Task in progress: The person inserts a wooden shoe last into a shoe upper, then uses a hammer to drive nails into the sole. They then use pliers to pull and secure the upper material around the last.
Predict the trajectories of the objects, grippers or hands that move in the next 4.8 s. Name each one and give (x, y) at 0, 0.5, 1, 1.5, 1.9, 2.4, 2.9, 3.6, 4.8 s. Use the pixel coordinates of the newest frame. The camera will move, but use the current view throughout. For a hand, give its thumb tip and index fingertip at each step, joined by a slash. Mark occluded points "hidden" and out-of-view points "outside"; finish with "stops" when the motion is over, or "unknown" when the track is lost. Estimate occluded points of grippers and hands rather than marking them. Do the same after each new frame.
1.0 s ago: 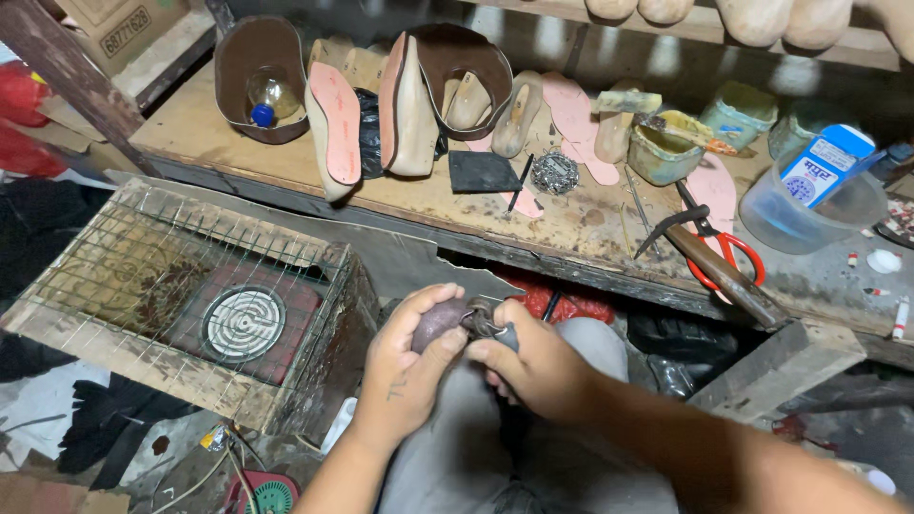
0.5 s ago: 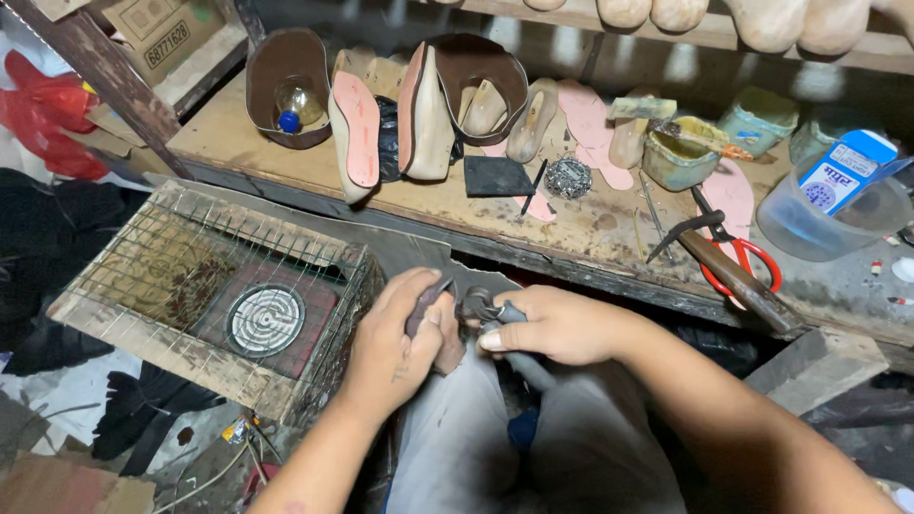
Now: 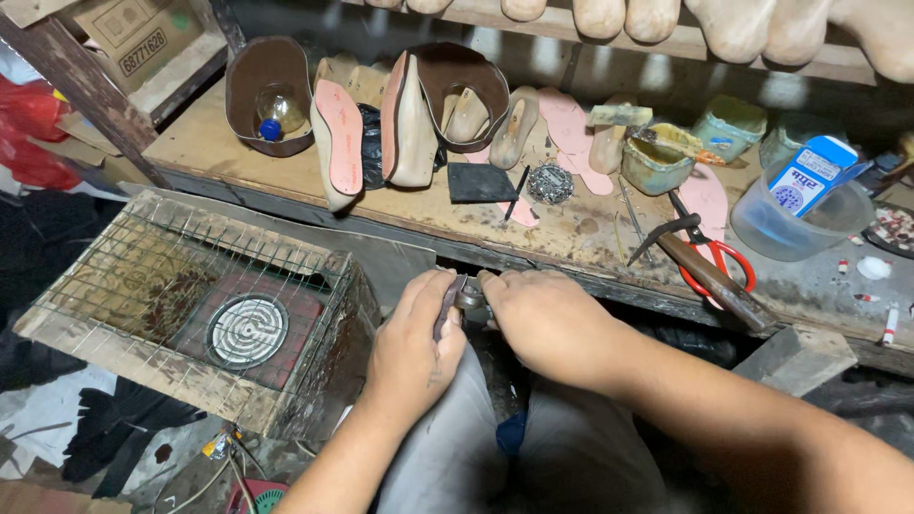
wooden shoe last with brown upper: (448, 308) (414, 310) (426, 320) (420, 327) (423, 320) (420, 330) (415, 333) (414, 337) (395, 331)
metal pliers with black handles: (474, 297) (449, 293) (442, 311) (447, 305) (450, 297) (453, 338) (442, 321) (445, 342) (424, 341)
left hand: (452, 316)/(447, 272) (415, 302)/(406, 255) (412, 286)/(419, 270) (409, 289)/(417, 280) (414, 291)/(419, 275) (413, 293)/(419, 279) (408, 296)/(408, 286) (408, 297)/(411, 286) (389, 291)/(391, 287)
right hand: (503, 316)/(489, 281) (446, 313)/(455, 288) (469, 347)/(475, 323) (473, 326)/(470, 306) (471, 316)/(479, 299) (449, 363)/(457, 358) (460, 338)/(465, 321) (447, 368)/(454, 361) (428, 365)/(437, 361)

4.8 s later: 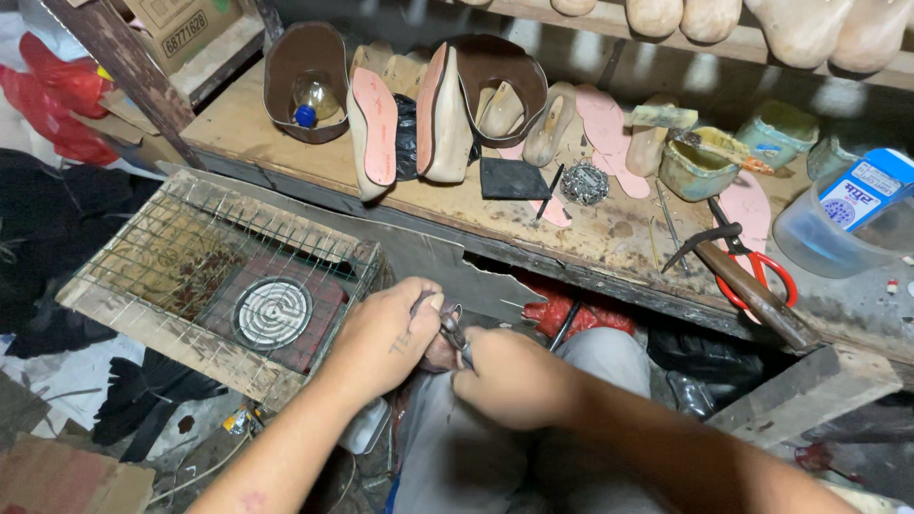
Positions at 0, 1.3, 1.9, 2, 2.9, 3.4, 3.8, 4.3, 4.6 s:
wooden shoe last with brown upper: (437, 336) (455, 341) (459, 340) (461, 340) (437, 345) (438, 341) (442, 341) (450, 339) (459, 338)
metal pliers with black handles: (461, 346) (478, 356) (489, 357) (493, 357) (462, 386) (473, 387) (471, 391) (485, 384) (501, 382)
left hand: (433, 296)/(433, 291) (459, 317)/(453, 306) (458, 349)/(446, 326) (462, 351)/(450, 329) (432, 341)/(416, 329) (427, 329)/(413, 318) (443, 347)/(427, 331) (453, 345)/(430, 332) (454, 344)/(436, 328)
right hand: (465, 370)/(473, 366) (474, 391)/(473, 393) (494, 389)/(503, 369) (502, 390)/(512, 373) (466, 390)/(447, 391) (474, 399)/(453, 394) (481, 389)/(443, 389) (498, 383)/(458, 383) (497, 383)/(475, 396)

